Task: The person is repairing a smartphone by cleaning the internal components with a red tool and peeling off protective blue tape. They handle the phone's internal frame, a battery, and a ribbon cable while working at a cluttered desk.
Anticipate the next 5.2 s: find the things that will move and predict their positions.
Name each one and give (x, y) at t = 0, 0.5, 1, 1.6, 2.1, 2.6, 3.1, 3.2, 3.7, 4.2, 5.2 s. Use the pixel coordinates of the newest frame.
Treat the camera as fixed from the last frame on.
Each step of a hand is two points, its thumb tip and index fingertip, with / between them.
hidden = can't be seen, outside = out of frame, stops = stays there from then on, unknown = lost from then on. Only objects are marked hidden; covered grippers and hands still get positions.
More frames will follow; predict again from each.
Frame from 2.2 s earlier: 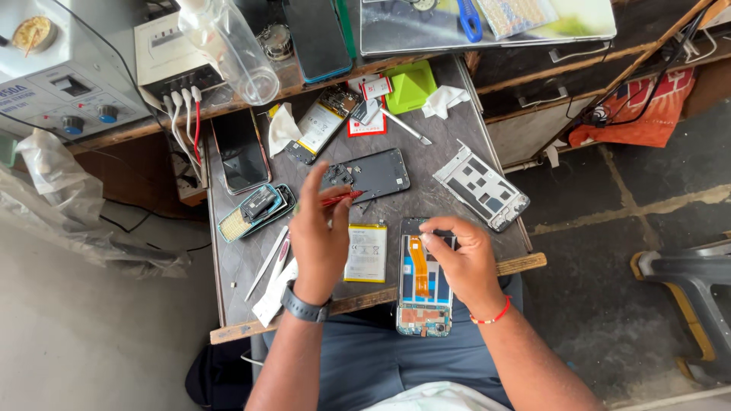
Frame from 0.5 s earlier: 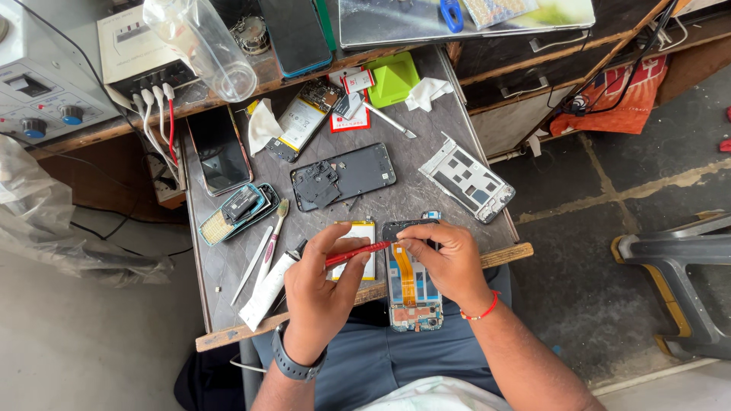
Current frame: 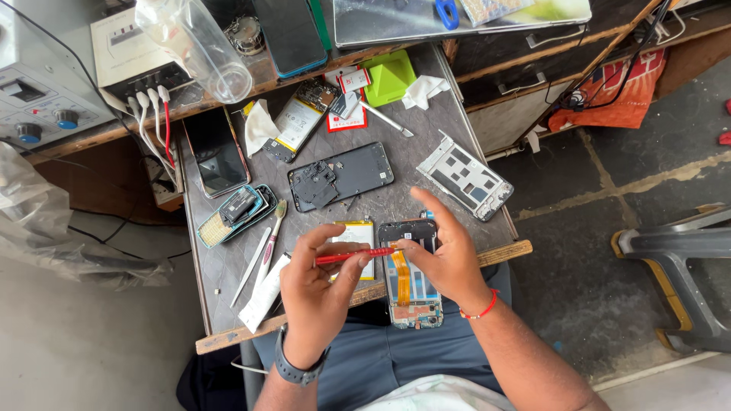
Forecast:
opened smartphone frame with orange ribbon cable: (412, 276) (415, 278) (418, 277) (421, 284) (422, 291) (425, 295) (420, 294) (417, 287) (413, 275) stops
red screwdriver: (354, 256) (406, 252) (420, 245) hidden hidden (439, 232) hidden hidden hidden (339, 215) (353, 247)
left hand: (364, 256)/(341, 227) (405, 267)/(399, 248) (419, 262)/(413, 244) (419, 262)/(437, 232) (413, 263)/(467, 221) (425, 262)/(473, 231) (425, 250)/(467, 209) (416, 242)/(443, 202) (341, 197)/(331, 167) (351, 216)/(327, 186) (364, 251)/(338, 218)
right hand: (402, 245)/(413, 193) (407, 242)/(414, 191) (405, 241)/(414, 192) (408, 243)/(413, 193) (404, 236)/(412, 192) (410, 237)/(418, 190) (406, 232)/(413, 189) (409, 234)/(416, 190) (410, 236)/(402, 231) (406, 238)/(401, 225) (409, 245)/(405, 238)

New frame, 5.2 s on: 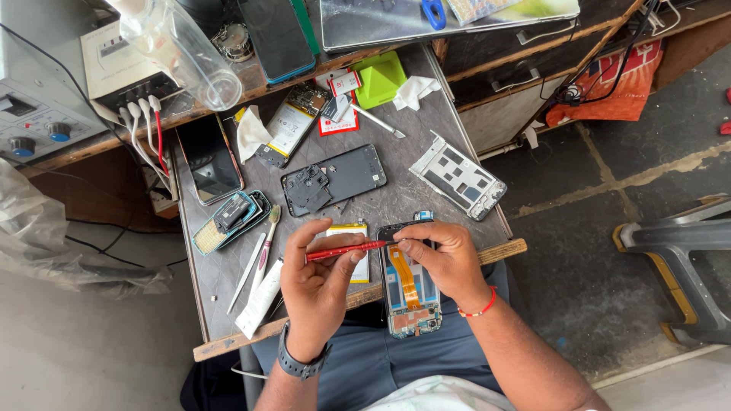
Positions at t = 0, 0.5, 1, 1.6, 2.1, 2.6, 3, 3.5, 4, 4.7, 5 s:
red screwdriver: (345, 250) (352, 256) (354, 261) (337, 244) (364, 266) (406, 249) hidden hidden hidden hidden (249, 234)
left hand: (356, 253)/(329, 221) (364, 259)/(339, 233) (364, 258)/(342, 238) (345, 244)/(320, 216) (377, 269)/(362, 250) (407, 264)/(399, 248) (417, 262)/(414, 229) (403, 248)/(419, 209) (399, 257)/(423, 210) (389, 248)/(403, 196) (270, 241)/(256, 213)
right hand: (402, 246)/(398, 239) (399, 242)/(396, 235) (396, 244)/(396, 235) (398, 246)/(397, 236) (411, 222)/(398, 218) (413, 222)/(400, 218) (412, 224)/(399, 220) (411, 217)/(402, 224) (415, 217)/(406, 226) (411, 215)/(404, 226) (400, 212)/(391, 215)

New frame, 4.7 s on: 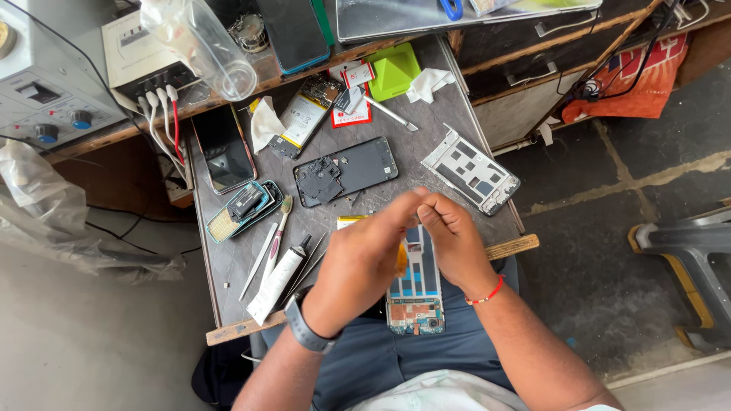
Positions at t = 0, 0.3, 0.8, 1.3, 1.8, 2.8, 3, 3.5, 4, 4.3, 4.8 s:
opened smartphone frame with orange ribbon cable: (415, 277) (416, 272) (417, 237) (365, 263) (367, 276) (367, 295) (364, 285) (357, 302) (360, 275) (364, 273) (369, 259)
red screwdriver: hidden (259, 221) (275, 296) (295, 314) (300, 322) (289, 328) (289, 327) (275, 307) (321, 314) (317, 318) (370, 362)
left hand: (397, 239)/(413, 186) (280, 229)/(267, 200) (295, 295)/(301, 283) (327, 310)/(312, 286) (330, 317)/(324, 299) (321, 325)/(316, 300) (317, 325)/(304, 290) (299, 295)/(300, 272) (355, 322)/(328, 270) (349, 315)/(318, 273) (376, 354)/(381, 333)
right hand: (419, 208)/(412, 219) (408, 205)/(399, 209) (400, 179)/(393, 181) (415, 244)/(398, 216) (412, 252)/(395, 229) (408, 258)/(397, 260) (414, 248)/(408, 254) (405, 313)/(390, 269) (378, 318)/(380, 277) (385, 309)/(380, 274) (391, 294)/(380, 258)

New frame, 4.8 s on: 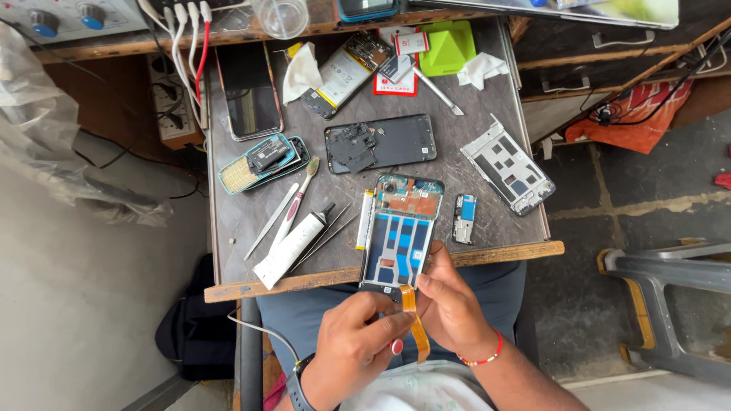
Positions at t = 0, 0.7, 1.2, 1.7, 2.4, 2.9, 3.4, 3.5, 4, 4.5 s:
opened smartphone frame with orange ribbon cable: (401, 237) (395, 243) (396, 242) (396, 243) (392, 246) (385, 288) (384, 266) (385, 265) (379, 260) (381, 255)
red screwdriver: (395, 345) (337, 342) (355, 331) (358, 335) (345, 331) (244, 294) (271, 210) (271, 206) (264, 219) (264, 219)
left hand: (399, 337)/(413, 317) (342, 351)/(359, 320) (373, 323)/(373, 308) (377, 331)/(379, 315) (362, 326)/(361, 311) (283, 290)/(263, 273) (261, 239)/(269, 224) (262, 238)/(268, 225) (363, 276)/(349, 243) (358, 279)/(340, 243)
right hand: (422, 277)/(411, 238) (409, 294)/(406, 243) (410, 293)/(406, 246) (412, 296)/(408, 246) (412, 296)/(405, 249) (425, 357)/(405, 292) (409, 316)/(398, 267) (410, 315)/(400, 266) (397, 314)/(392, 263) (398, 308)/(392, 257)

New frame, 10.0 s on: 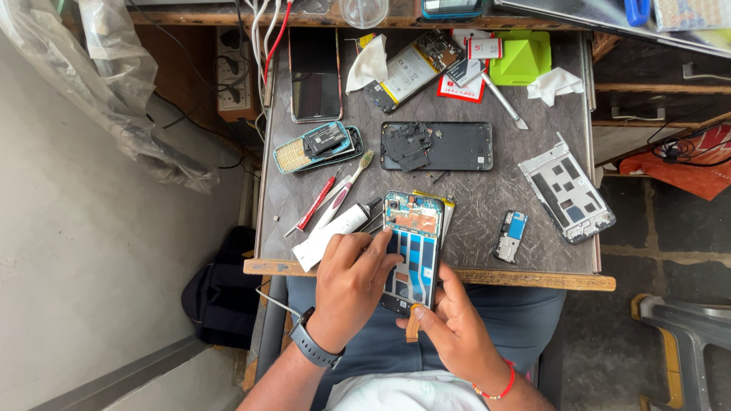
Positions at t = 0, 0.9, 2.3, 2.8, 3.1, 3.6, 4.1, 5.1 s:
opened smartphone frame with orange ribbon cable: (411, 252) (405, 256) (399, 259) (401, 256) (403, 254) (395, 255) (407, 244) (416, 246)
clear protective film strip: hidden hidden hidden (391, 255) (399, 246) (398, 255) (406, 282) (320, 296)
left hand: (395, 258)/(388, 228) (380, 243)/(381, 233) (378, 245)/(378, 236) (378, 254)/(375, 247) (390, 267)/(385, 258) (391, 258)/(397, 246) (396, 304)/(401, 297) (296, 260)/(293, 257)
right hand: (418, 308)/(426, 257) (416, 313)/(418, 264) (410, 317)/(411, 266) (411, 308)/(415, 258) (413, 306)/(416, 255) (412, 308)/(411, 257) (430, 295)/(419, 253) (436, 295)/(427, 250)

